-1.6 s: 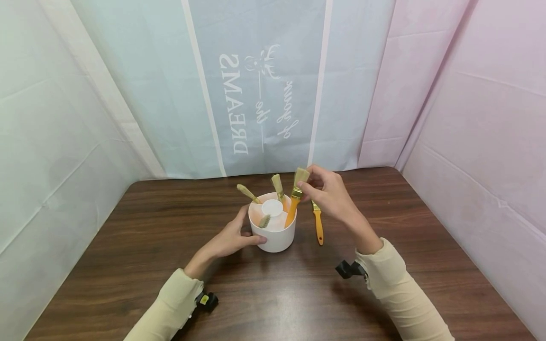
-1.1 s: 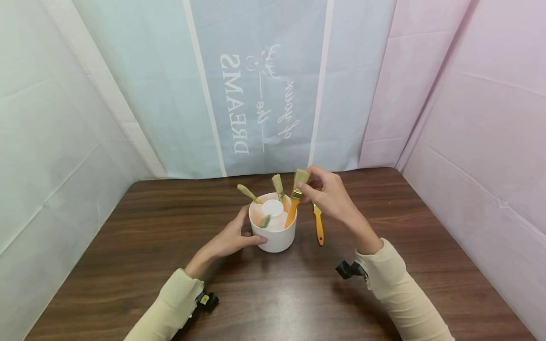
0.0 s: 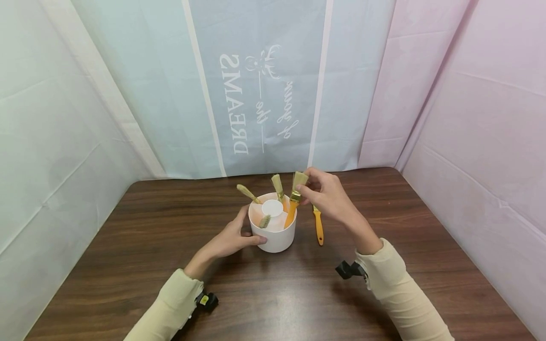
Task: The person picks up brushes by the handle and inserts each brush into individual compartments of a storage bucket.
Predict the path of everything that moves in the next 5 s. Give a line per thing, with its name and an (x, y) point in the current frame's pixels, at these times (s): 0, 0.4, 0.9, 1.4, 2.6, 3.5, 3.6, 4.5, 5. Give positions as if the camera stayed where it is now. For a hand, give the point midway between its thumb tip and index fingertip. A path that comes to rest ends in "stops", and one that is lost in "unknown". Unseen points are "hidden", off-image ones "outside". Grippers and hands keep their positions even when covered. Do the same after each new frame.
wide paintbrush with orange handle: (293, 204) (294, 205) (293, 206) (293, 206) (292, 210) (291, 213) stops
right hand: (300, 187) (300, 189) (300, 189) (299, 190) (298, 193) (297, 197) stops

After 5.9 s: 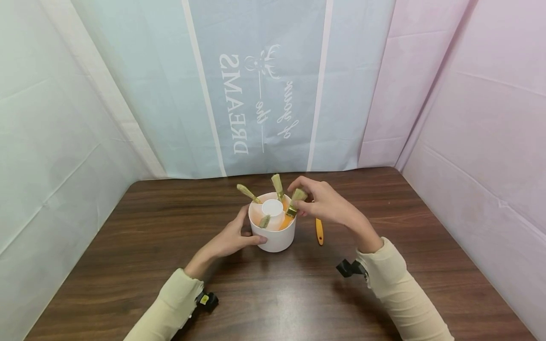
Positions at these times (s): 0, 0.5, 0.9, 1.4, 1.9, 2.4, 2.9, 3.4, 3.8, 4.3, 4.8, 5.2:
paintbrush with yellow-orange handle: (318, 221) (318, 221) (318, 221) (318, 221) (318, 221) (318, 219) (324, 219) (328, 218) (327, 216) (324, 213) (323, 206) (322, 198)
right hand: (296, 200) (299, 195) (323, 172) (325, 189) (327, 200) (326, 206) (326, 206) (326, 205) (325, 200) (325, 194) (324, 187) (323, 178)

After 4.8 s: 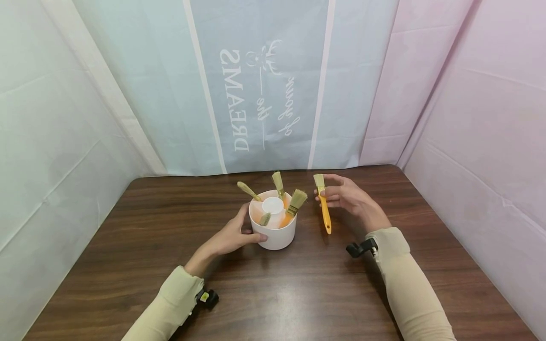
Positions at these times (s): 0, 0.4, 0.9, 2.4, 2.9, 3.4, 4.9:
paintbrush with yellow-orange handle: (324, 204) (323, 196) (320, 192) (298, 176) (295, 179) (291, 182) (288, 185)
right hand: (326, 185) (324, 175) (322, 166) (311, 160) (306, 163) (301, 167) (296, 170)

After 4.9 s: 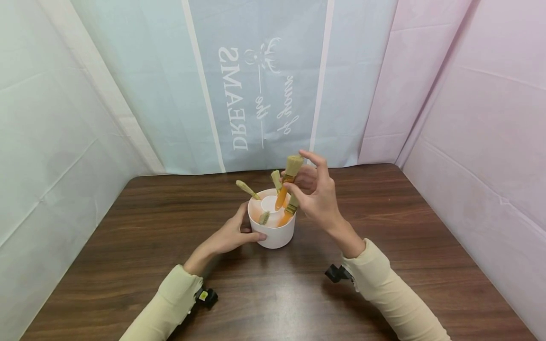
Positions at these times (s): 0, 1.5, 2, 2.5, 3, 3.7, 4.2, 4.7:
paintbrush with yellow-orange handle: (287, 184) (284, 188) (283, 193) (281, 197) (279, 199) (279, 200) stops
right hand: (295, 169) (291, 174) (288, 179) (288, 183) (286, 185) (285, 186) stops

